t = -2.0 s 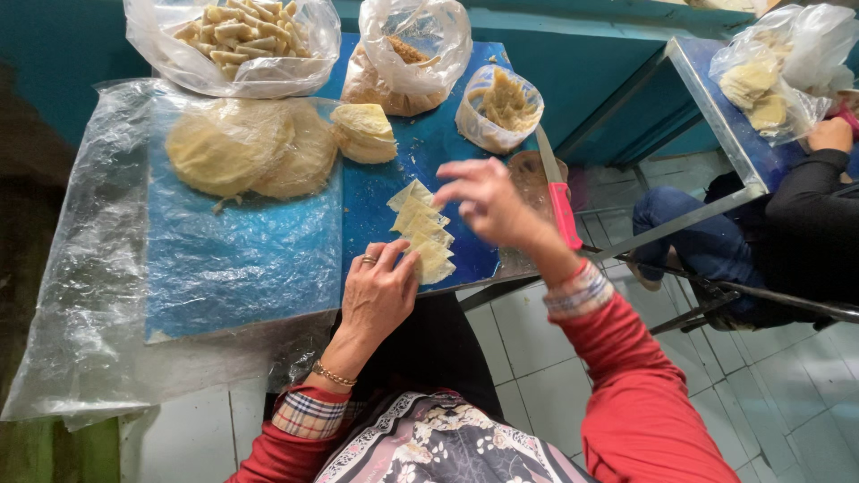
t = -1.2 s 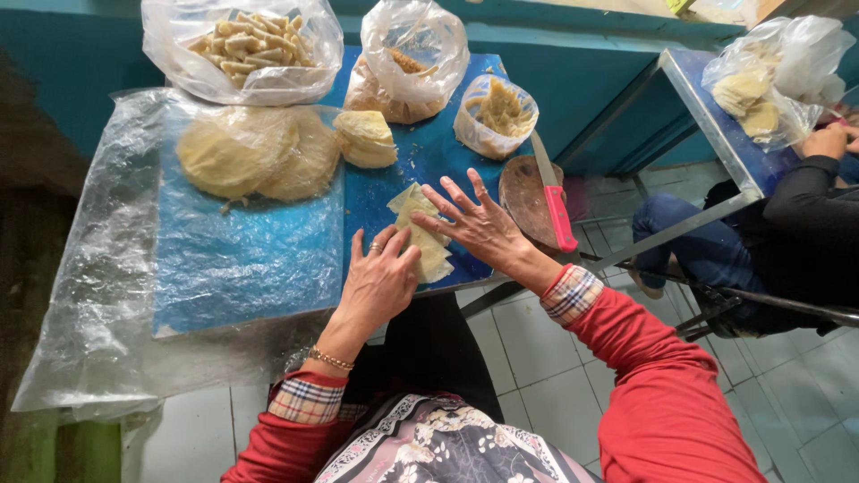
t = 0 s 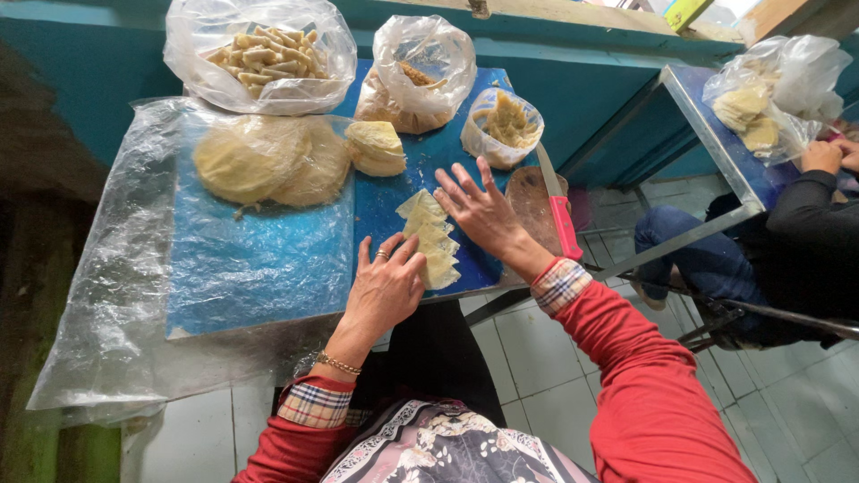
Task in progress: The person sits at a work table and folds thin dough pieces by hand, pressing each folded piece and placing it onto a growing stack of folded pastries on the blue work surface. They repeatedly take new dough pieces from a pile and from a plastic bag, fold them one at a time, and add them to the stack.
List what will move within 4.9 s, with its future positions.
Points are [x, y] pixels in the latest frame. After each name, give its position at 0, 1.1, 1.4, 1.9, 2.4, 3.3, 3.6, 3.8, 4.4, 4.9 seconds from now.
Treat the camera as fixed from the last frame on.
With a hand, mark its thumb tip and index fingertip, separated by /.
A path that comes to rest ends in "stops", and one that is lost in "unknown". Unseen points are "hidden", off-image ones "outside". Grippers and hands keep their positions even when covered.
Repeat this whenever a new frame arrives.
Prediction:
small beige plastic spoon: [434, 85] [426, 61] [433, 42] [466, 116] [490, 244] [493, 140] [453, 22] [421, 38] hidden hidden
left hand: [415, 281]/[417, 263] [428, 257]/[424, 248] [431, 248]/[428, 239] [418, 237]/[420, 226] [439, 271]/[453, 253] [429, 257]/[436, 243] [428, 249]/[433, 234] [428, 250]/[430, 231] [428, 263]/[420, 260] [433, 263]/[428, 259]
right hand: [455, 207]/[442, 192] [431, 73]/[430, 70] [459, 48]/[456, 54] [498, 127]/[492, 133] [495, 238]/[492, 237] [521, 161]/[516, 163] [487, 37]/[483, 40] [444, 45]/[431, 34] [467, 258]/[473, 254] [459, 263]/[464, 251]

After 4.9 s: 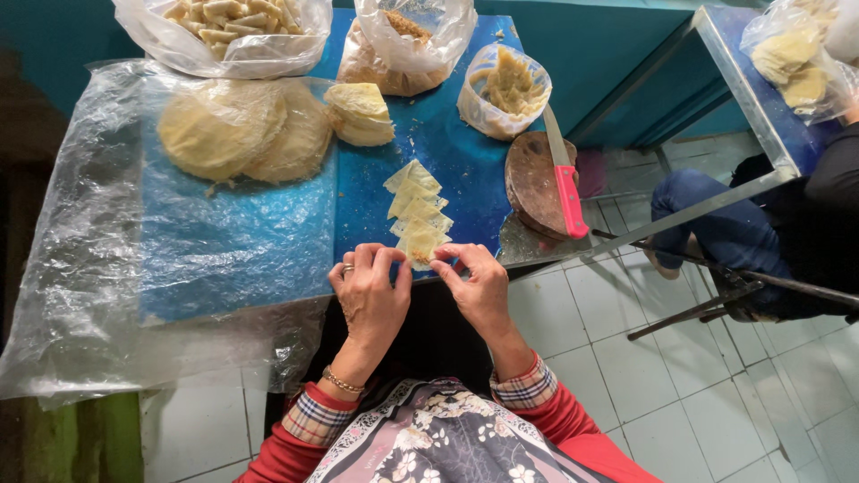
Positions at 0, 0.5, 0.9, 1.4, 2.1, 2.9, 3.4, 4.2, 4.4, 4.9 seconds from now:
thin triangular dough wrapper: [421, 251] [422, 261] [419, 248] [418, 247] [419, 240] [417, 226] [416, 134] hidden hidden hidden
left hand: [406, 263]/[399, 259] [416, 263]/[415, 259] [415, 257]/[412, 254] [409, 244]/[404, 245] [411, 240]/[407, 239] [404, 228]/[407, 216] [403, 238]/[397, 222] [398, 224]/[394, 222] stops
right hand: [434, 263]/[440, 250] [427, 272]/[430, 251] [424, 251]/[429, 244] [426, 255]/[424, 249] [425, 241]/[426, 236] [430, 238]/[420, 222] [414, 138]/[415, 124] [420, 43]/[433, 40] [413, 42]/[425, 31] [429, 12]/[425, 15]

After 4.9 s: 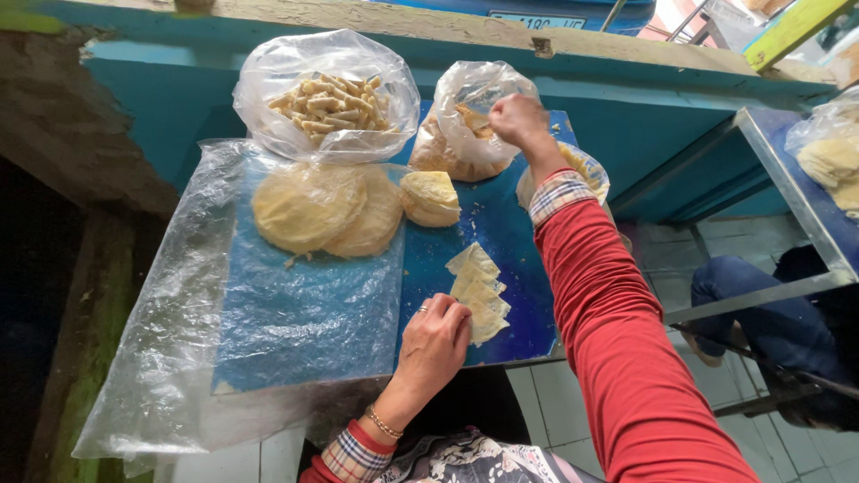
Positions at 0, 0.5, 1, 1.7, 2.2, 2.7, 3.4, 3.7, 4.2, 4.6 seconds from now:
small beige plastic spoon: [481, 127] [507, 216] [498, 321] [500, 313] [515, 129] [496, 140] stops
left hand: [468, 321]/[464, 317] [454, 317]/[457, 307] [482, 359]/[492, 337] [480, 354]/[489, 339] [460, 332]/[464, 321] [459, 329]/[456, 323] [465, 348]/[458, 343] [470, 341]/[465, 339] [486, 352]/[486, 345] [476, 330]/[474, 331]
right hand: [495, 113]/[490, 114] [527, 214]/[523, 218] [517, 319]/[515, 313] [521, 308]/[519, 303] [541, 130]/[541, 125] [511, 225]/[515, 224] [503, 343]/[507, 331] [500, 344]/[501, 337] [494, 353]/[498, 338] [486, 331]/[492, 323]

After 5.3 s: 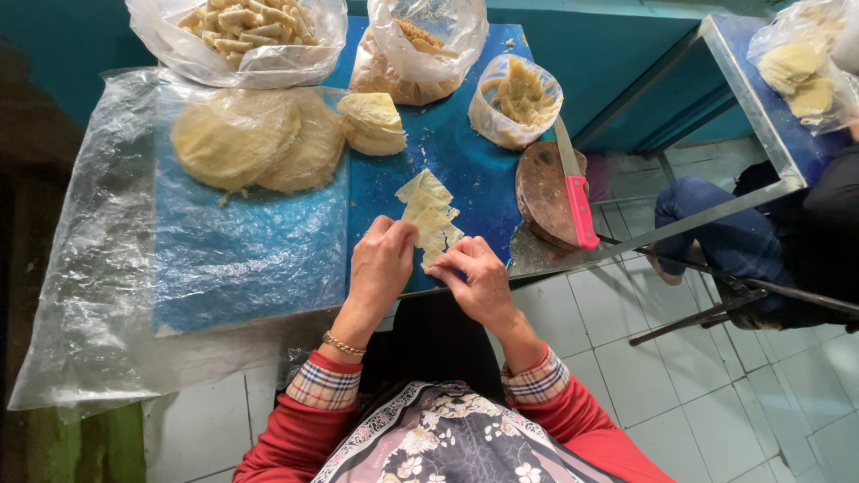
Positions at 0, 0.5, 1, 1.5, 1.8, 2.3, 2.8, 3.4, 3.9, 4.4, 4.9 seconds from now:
small beige plastic spoon: [436, 50] [436, 50] [436, 50] [436, 50] [436, 50] [436, 50] [436, 50] [430, 44] [425, 40] [443, 42] [443, 226]
thin triangular dough wrapper: [431, 259] [433, 269] [432, 270] [434, 271] [440, 271] [439, 267] [428, 254] outside hidden hidden hidden
left hand: [412, 232]/[412, 232] [426, 280]/[422, 279] [429, 285]/[425, 278] [428, 272]/[422, 275] [432, 277]/[429, 275] [428, 272]/[428, 268] [420, 253]/[413, 252] [408, 248]/[404, 249] [414, 253]/[409, 254] [416, 259]/[410, 262] [406, 251]/[408, 236]
right hand: [432, 269]/[436, 264] [435, 275]/[440, 271] [435, 279]/[438, 270] [439, 278]/[444, 273] [443, 275]/[443, 267] [450, 270]/[443, 258] [422, 262]/[425, 245] outside [440, 31]/[438, 33] [472, 41]/[464, 45] [478, 215]/[473, 216]

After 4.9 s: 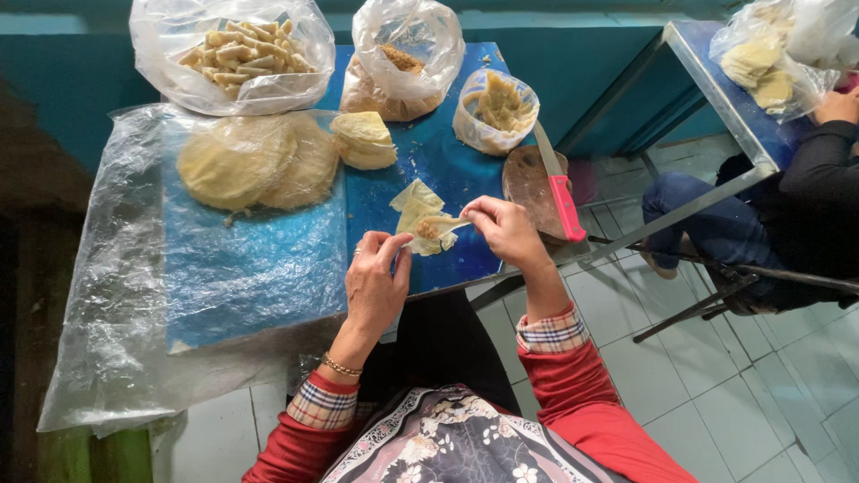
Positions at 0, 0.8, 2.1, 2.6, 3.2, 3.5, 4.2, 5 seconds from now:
small beige plastic spoon: [440, 225] [449, 218] [414, 69] stops
left hand: [407, 250]/[409, 236] [419, 251]/[424, 241] [407, 240]/[397, 240] [422, 239]/[414, 242] [421, 241]/[421, 239] [423, 255]/[425, 256] [427, 264]/[423, 256] [426, 252]/[423, 252]
right hand: [472, 214]/[467, 215] [478, 208]/[473, 205] [448, 236]/[455, 230] [444, 238]/[442, 228] [435, 245]/[431, 236] [433, 256]/[433, 252] [433, 253]/[432, 249] [437, 262]/[436, 249]

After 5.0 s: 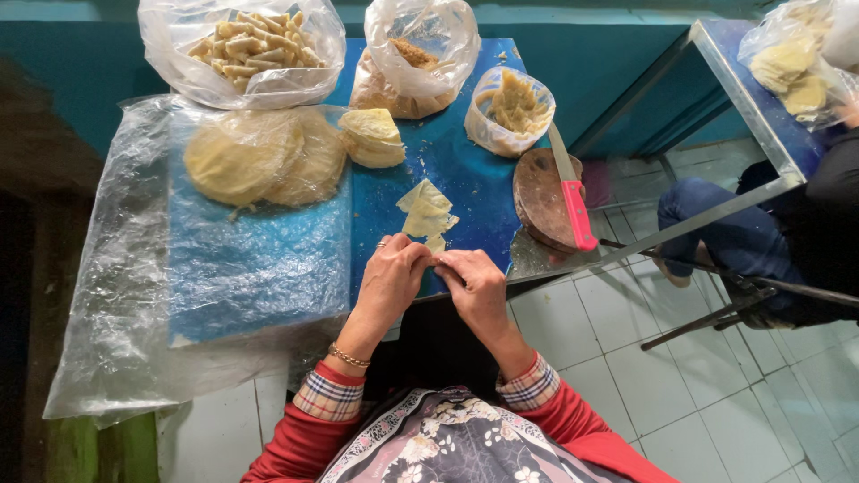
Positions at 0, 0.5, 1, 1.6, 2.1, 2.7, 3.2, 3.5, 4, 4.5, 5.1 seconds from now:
thin triangular dough wrapper: [435, 251] [440, 253] [435, 256] [435, 248] [419, 239] hidden hidden hidden hidden hidden hidden
left hand: [428, 257]/[426, 257] [433, 260]/[431, 260] [430, 268]/[429, 266] [425, 254]/[427, 250] [411, 234]/[409, 237] [410, 235]/[408, 237] [417, 241]/[412, 230] [420, 244]/[414, 217] [424, 243]/[412, 211] stops
right hand: [439, 268]/[439, 255] [443, 258]/[448, 252] [441, 263]/[443, 258] [441, 259]/[439, 247] [426, 243]/[425, 232] outside [513, 140]/[516, 132] [489, 142]/[475, 126] [458, 184]/[420, 173] [510, 155]/[508, 135] [425, 58]/[427, 57]

